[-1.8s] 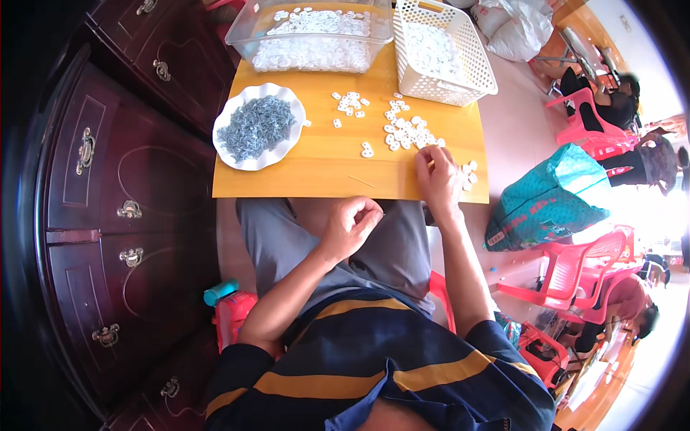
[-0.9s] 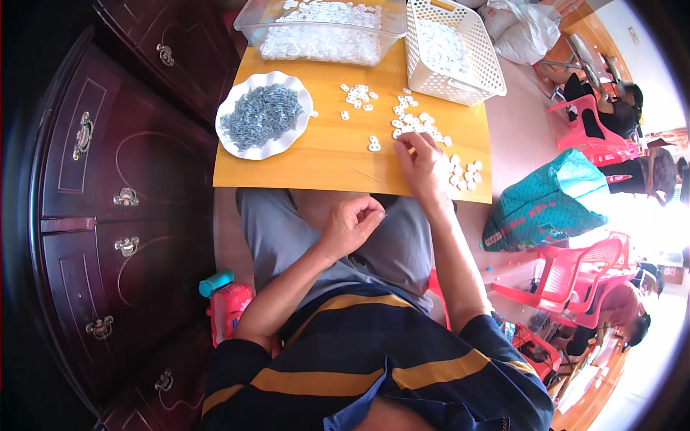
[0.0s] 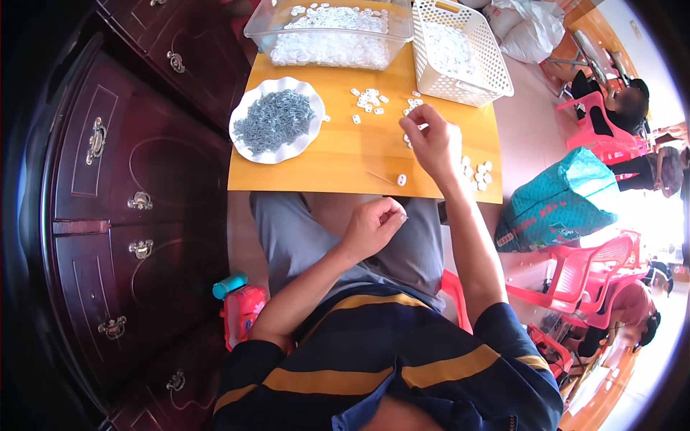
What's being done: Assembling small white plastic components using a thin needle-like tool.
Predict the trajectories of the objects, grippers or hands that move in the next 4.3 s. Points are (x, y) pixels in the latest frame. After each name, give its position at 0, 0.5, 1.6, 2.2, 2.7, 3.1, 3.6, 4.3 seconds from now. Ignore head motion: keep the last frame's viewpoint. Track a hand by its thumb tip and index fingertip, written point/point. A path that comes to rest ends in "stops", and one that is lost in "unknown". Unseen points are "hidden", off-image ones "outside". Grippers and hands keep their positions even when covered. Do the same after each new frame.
left hand: (402, 216)/(400, 218) (398, 204)/(396, 206) (400, 208)/(398, 209) (403, 207)/(401, 209) (404, 209)/(403, 210) (407, 210)/(405, 211) (409, 204)/(409, 204) (412, 206)/(411, 207)
right hand: (405, 122)/(413, 122) (425, 206)/(422, 200) (416, 211)/(409, 206) (413, 215)/(415, 208) (412, 216)/(416, 213) (415, 215)/(421, 215) (420, 211)/(425, 211) (421, 211)/(425, 209)

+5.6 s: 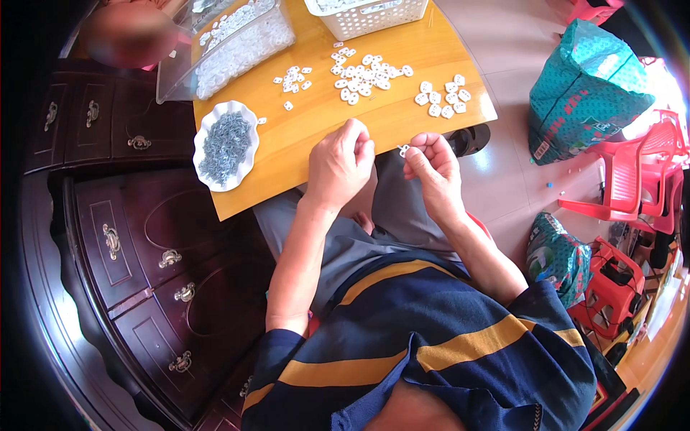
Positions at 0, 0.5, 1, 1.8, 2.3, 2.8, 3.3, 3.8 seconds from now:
small white plastic insert: (404, 151) (418, 143) (400, 155) (388, 167) hidden hidden hidden hidden
left hand: (370, 144)/(363, 140) (427, 191)/(427, 187) (382, 176)/(383, 162) (378, 168)/(380, 154) (379, 171)/(382, 159) (391, 181)/(385, 146) (390, 177)/(387, 156) (391, 174)/(390, 158)
right hand: (411, 149)/(413, 142) (423, 144)/(425, 138) (408, 153)/(411, 146) (394, 164)/(396, 155) (390, 166)/(386, 161) (390, 163)/(384, 167) (394, 163)/(384, 168) (397, 164)/(388, 171)

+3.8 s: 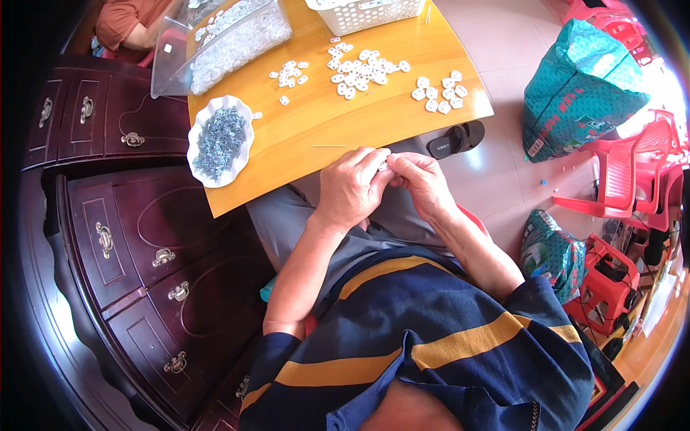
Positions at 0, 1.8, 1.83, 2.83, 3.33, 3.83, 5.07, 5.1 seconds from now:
white oval plastic shell: (384, 165) (468, 100) (467, 99) hidden hidden hidden hidden hidden
left hand: (389, 169)/(387, 152) (393, 138)/(381, 113) (394, 141)/(382, 116) (376, 164)/(374, 164) (361, 151)/(362, 152) (380, 146)/(381, 147) (374, 156)/(374, 157) (374, 157)/(374, 157)
right hand: (394, 158)/(385, 166) (475, 93)/(481, 104) (474, 93)/(481, 103) (402, 66)/(404, 60) (399, 89)/(406, 85) (391, 157)/(387, 152) stops

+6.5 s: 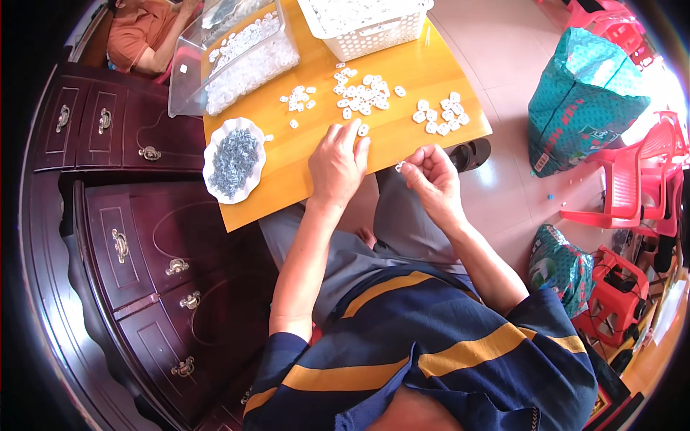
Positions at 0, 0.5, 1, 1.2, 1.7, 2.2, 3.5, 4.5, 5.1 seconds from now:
small white plastic insert: (400, 166) (398, 167) (402, 163) (407, 158) (411, 157) (403, 163) (386, 187) (389, 183) hidden
white oval plastic shell: (363, 129) (368, 134) (387, 166) (396, 174) (393, 180) (390, 186) (380, 177) (384, 178) (386, 185)
left hand: (365, 138)/(360, 124) (367, 133)/(360, 135) (383, 164)/(385, 160) (393, 176)/(394, 172) (423, 205)/(427, 194) (388, 187)/(387, 179) (375, 177)/(375, 170) (393, 192)/(385, 173) (394, 190)/(389, 176)
right hand: (404, 167)/(412, 161) (403, 167)/(411, 163) (407, 162)/(414, 158) (412, 160)/(419, 156) (417, 158)/(420, 154) (409, 163)/(413, 157) (391, 184)/(396, 176) (393, 179)/(396, 169) (394, 178)/(395, 171)

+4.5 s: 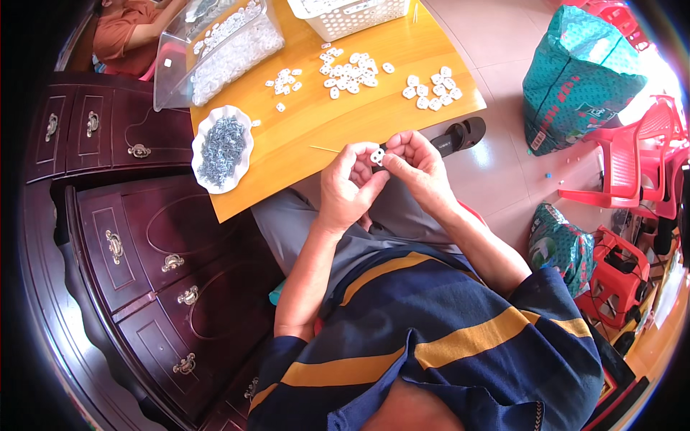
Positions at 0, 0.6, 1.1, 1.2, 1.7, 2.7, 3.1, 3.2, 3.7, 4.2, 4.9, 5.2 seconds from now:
white oval plastic shell: (376, 156) (379, 163) (378, 160) (378, 160) (376, 162) (379, 157) (396, 146) (396, 143) (401, 139) (411, 126) (409, 104) (403, 106)
left hand: (387, 170)/(377, 151) (387, 169)/(381, 154) (386, 167)/(382, 149) (387, 169)/(383, 151) (388, 168)/(384, 154) (387, 163)/(385, 149) (361, 124)/(354, 97) (342, 102)/(334, 81) (332, 78)/(333, 66) (337, 65)/(340, 58) (356, 138)/(352, 137) (362, 166)/(356, 164)
right hand: (386, 157)/(388, 147) (387, 156)/(387, 149) (390, 152)/(389, 150) (390, 152)/(388, 150) (389, 154)/(389, 151) (392, 152)/(392, 150) (406, 138)/(409, 137) (407, 135)/(410, 135) (410, 133)/(413, 133) (421, 120)/(425, 121) (418, 111)/(422, 106) (376, 158)/(376, 165)

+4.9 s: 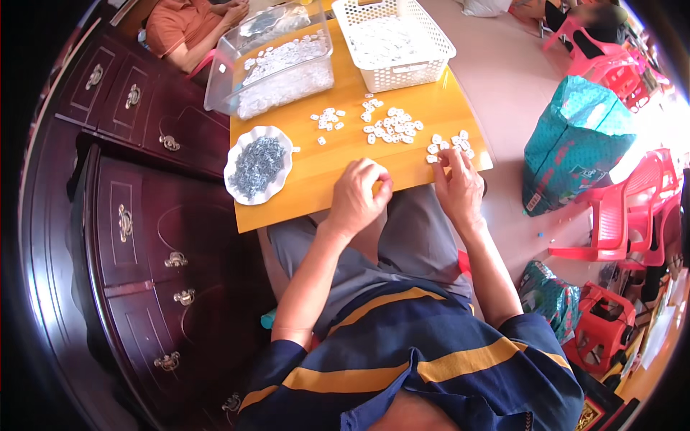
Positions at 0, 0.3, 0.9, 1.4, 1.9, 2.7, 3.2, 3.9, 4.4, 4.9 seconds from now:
left hand: (385, 180)/(382, 178) (388, 203)/(384, 201) (377, 205)/(374, 203) (373, 196)/(371, 196) (374, 216)/(372, 215) (373, 219)/(372, 220) (373, 221)/(372, 222) (389, 205)/(387, 206) (390, 199)/(390, 202) (385, 195)/(386, 197)
right hand: (437, 165)/(441, 161) (399, 199)/(397, 206) (386, 201)/(385, 209) (386, 189)/(389, 189) (399, 130)/(402, 131) (405, 139)/(409, 135) (407, 135)/(412, 131) (408, 190)/(404, 185) (402, 198)/(396, 200) (402, 193)/(396, 197)

